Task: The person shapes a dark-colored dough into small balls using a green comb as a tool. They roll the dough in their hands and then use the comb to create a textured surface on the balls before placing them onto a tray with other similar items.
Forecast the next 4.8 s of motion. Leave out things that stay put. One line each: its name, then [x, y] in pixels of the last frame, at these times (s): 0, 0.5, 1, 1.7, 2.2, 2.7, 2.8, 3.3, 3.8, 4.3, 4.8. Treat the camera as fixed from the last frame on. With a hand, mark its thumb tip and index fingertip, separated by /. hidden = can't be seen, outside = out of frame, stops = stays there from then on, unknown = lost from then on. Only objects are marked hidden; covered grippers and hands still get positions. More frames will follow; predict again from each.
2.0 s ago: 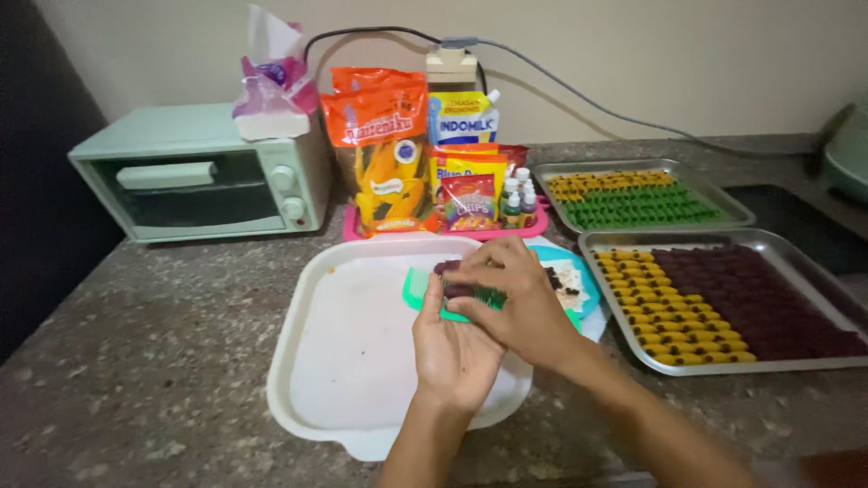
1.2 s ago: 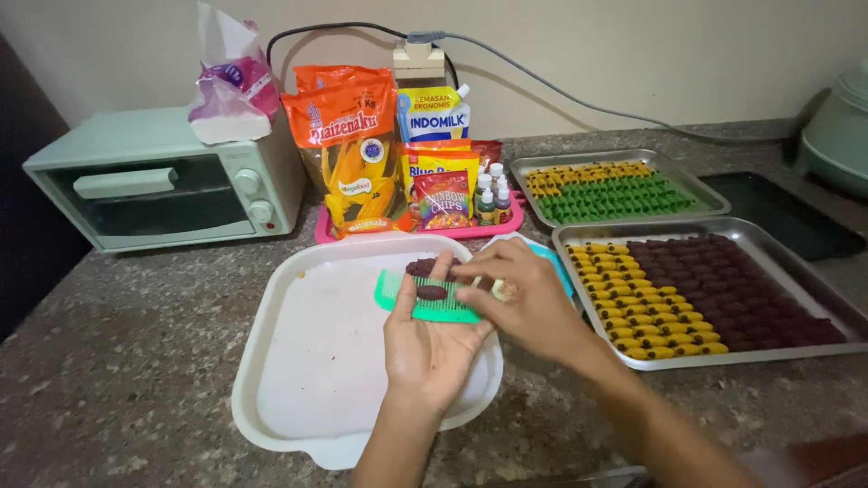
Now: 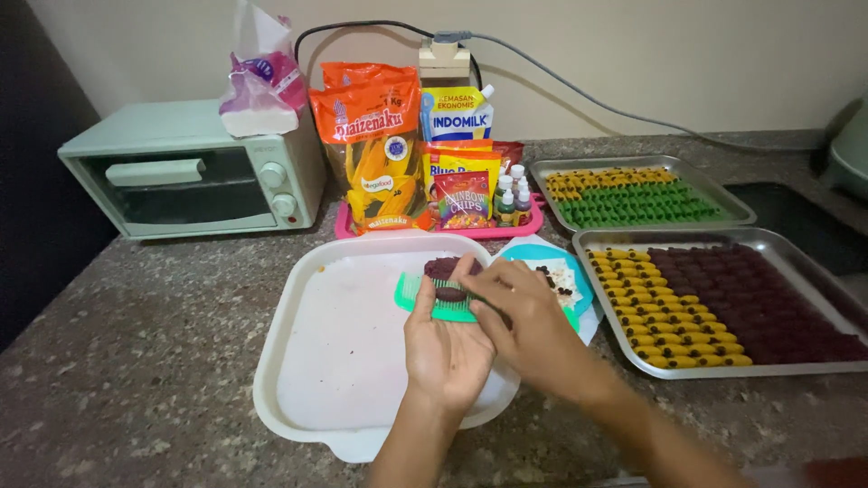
green plastic comb: [464, 308] [463, 306] [474, 307] [473, 314] [473, 316] [474, 316] [475, 316] [478, 314] [489, 323] [471, 315] [476, 313]
small oval piece of dark purple dough: [452, 294] [443, 293] [456, 297] [443, 302] [446, 303] [446, 303] [448, 303] [452, 300] [472, 302] [464, 298] [447, 301]
left hand: [429, 276]/[470, 254] [418, 277]/[461, 253] [428, 279]/[471, 261] [419, 289]/[453, 272] [424, 287]/[458, 272] [426, 286]/[461, 271] [426, 287]/[461, 271] [434, 282]/[470, 268] [457, 280]/[489, 270] [443, 278]/[493, 268] [424, 285]/[459, 268]
right hand: [473, 304]/[454, 275] [477, 314]/[446, 286] [462, 308]/[457, 282] [551, 236]/[538, 227] [568, 280]/[566, 279] [559, 291]/[563, 288] [558, 289]/[559, 285] [541, 276]/[537, 269] [469, 291]/[466, 292] [463, 302]/[452, 283] [522, 260]/[506, 243]

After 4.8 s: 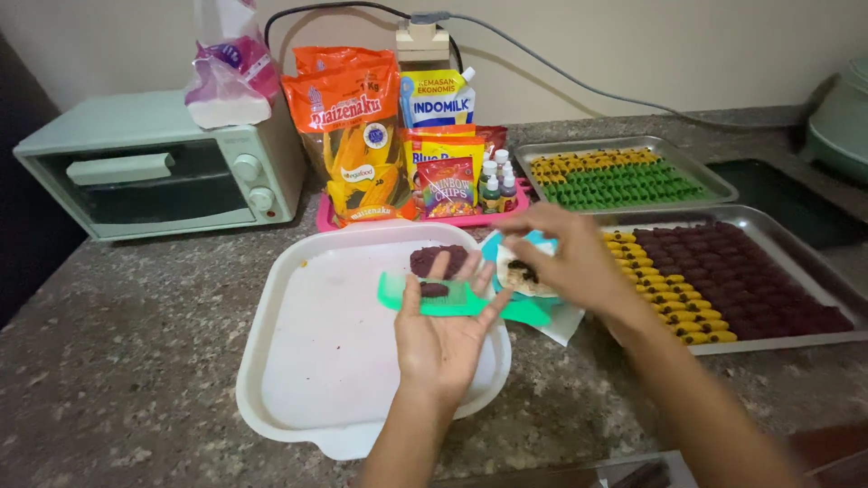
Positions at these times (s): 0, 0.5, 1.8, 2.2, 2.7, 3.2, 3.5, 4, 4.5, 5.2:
small oval piece of dark purple dough: [434, 290] [435, 293] [436, 292] [438, 291] [437, 291] [440, 291] [443, 290] [445, 289] [448, 289] [453, 281]
left hand: [410, 275]/[445, 256] [412, 276]/[445, 261] [416, 274]/[450, 259] [416, 274]/[450, 258] [417, 274]/[451, 258] [419, 275]/[455, 258] [422, 271]/[456, 260] [428, 271]/[466, 258] [429, 270]/[467, 256] [431, 259]/[471, 244]
right hand: [509, 245]/[492, 229] [542, 272]/[547, 277] [539, 278]/[539, 276] [542, 281]/[542, 280] [549, 281]/[549, 283] [534, 265]/[528, 259] [455, 291]/[449, 279] [436, 294]/[434, 291] [446, 295]/[435, 280] [469, 289]/[457, 262]

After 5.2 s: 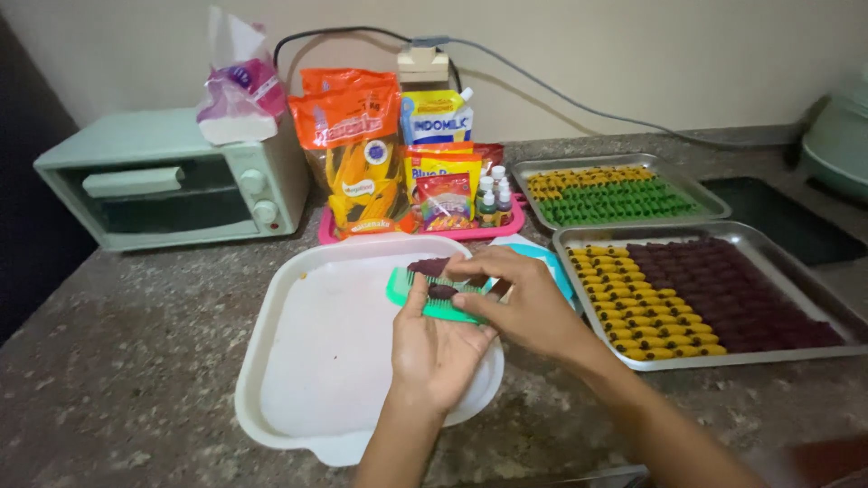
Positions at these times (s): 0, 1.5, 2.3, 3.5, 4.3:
green plastic comb: [457, 304] [669, 339] [682, 335] [618, 338] [334, 292]
small oval piece of dark purple dough: [442, 291] [813, 292] [811, 302] hidden hidden
left hand: [423, 271]/[461, 257] [624, 289]/[654, 287] [639, 287]/[667, 286] [571, 293]/[610, 289] [274, 283]/[307, 252]
right hand: [456, 299]/[445, 274] [823, 297]/[829, 299] [830, 298]/[806, 285] [714, 225]/[710, 208] [456, 293]/[445, 269]

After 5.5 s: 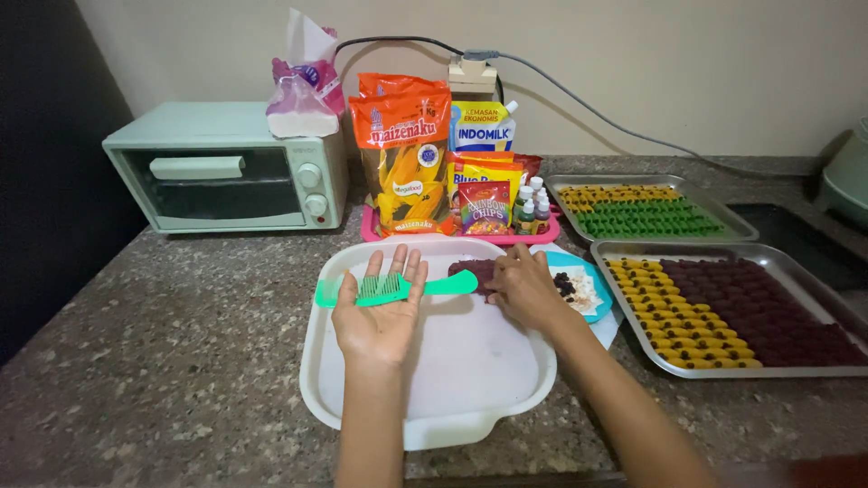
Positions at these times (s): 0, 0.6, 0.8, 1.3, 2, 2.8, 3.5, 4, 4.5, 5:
small pinch of dark purple dough: hidden hidden hidden [488, 303] [488, 303] [488, 303] [488, 302] [485, 304] [484, 294] [504, 288]
right hand: [491, 300]/[490, 289] [497, 297]/[491, 290] [483, 309]/[487, 304] [508, 279]/[516, 280] [506, 291]/[495, 288] [514, 289]/[511, 285] [492, 296]/[491, 294] [489, 309]/[484, 306] [486, 296]/[484, 290] [504, 292]/[498, 291]

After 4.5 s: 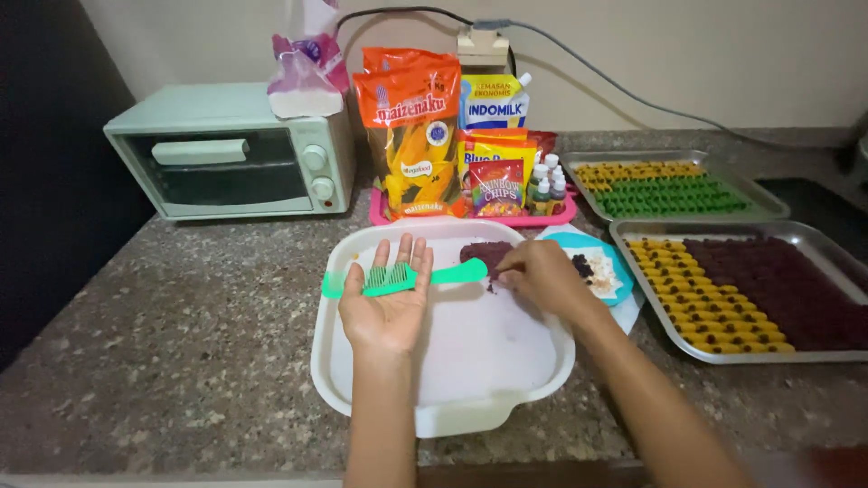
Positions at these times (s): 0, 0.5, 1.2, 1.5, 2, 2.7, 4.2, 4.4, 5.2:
small pinch of dark purple dough: [498, 278] [518, 271] [511, 287] [494, 282] [508, 269] [496, 294] [513, 269] stops
right hand: [500, 280]/[498, 274] [518, 276]/[513, 274] [516, 291]/[516, 298] [495, 284]/[486, 283] [514, 267]/[504, 268] [499, 297]/[490, 300] [519, 271]/[518, 261] [515, 272]/[520, 258] [513, 272]/[513, 269]

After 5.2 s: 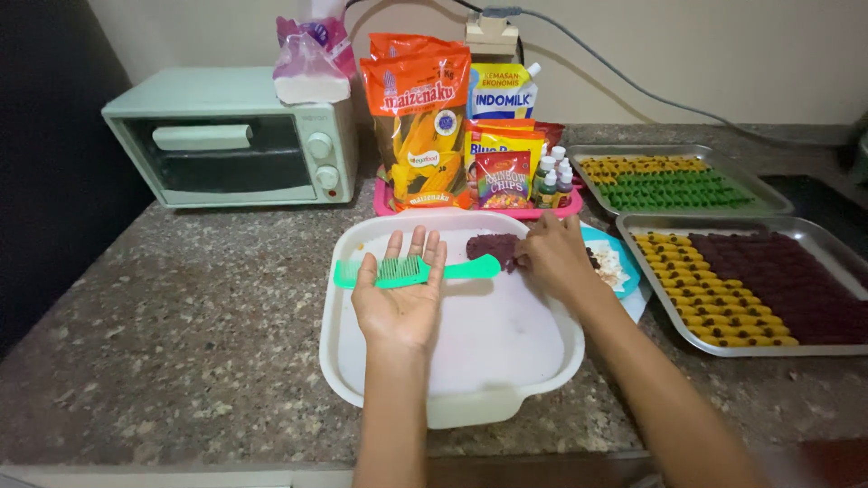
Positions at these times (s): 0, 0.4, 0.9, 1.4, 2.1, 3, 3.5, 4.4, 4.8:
right hand: [519, 263]/[520, 260] [525, 265]/[526, 263] [515, 257]/[506, 258] [510, 267]/[511, 271] [514, 261]/[509, 261] [504, 276]/[498, 273] [500, 282]/[494, 272] [497, 288]/[502, 280] [503, 273]/[491, 267]

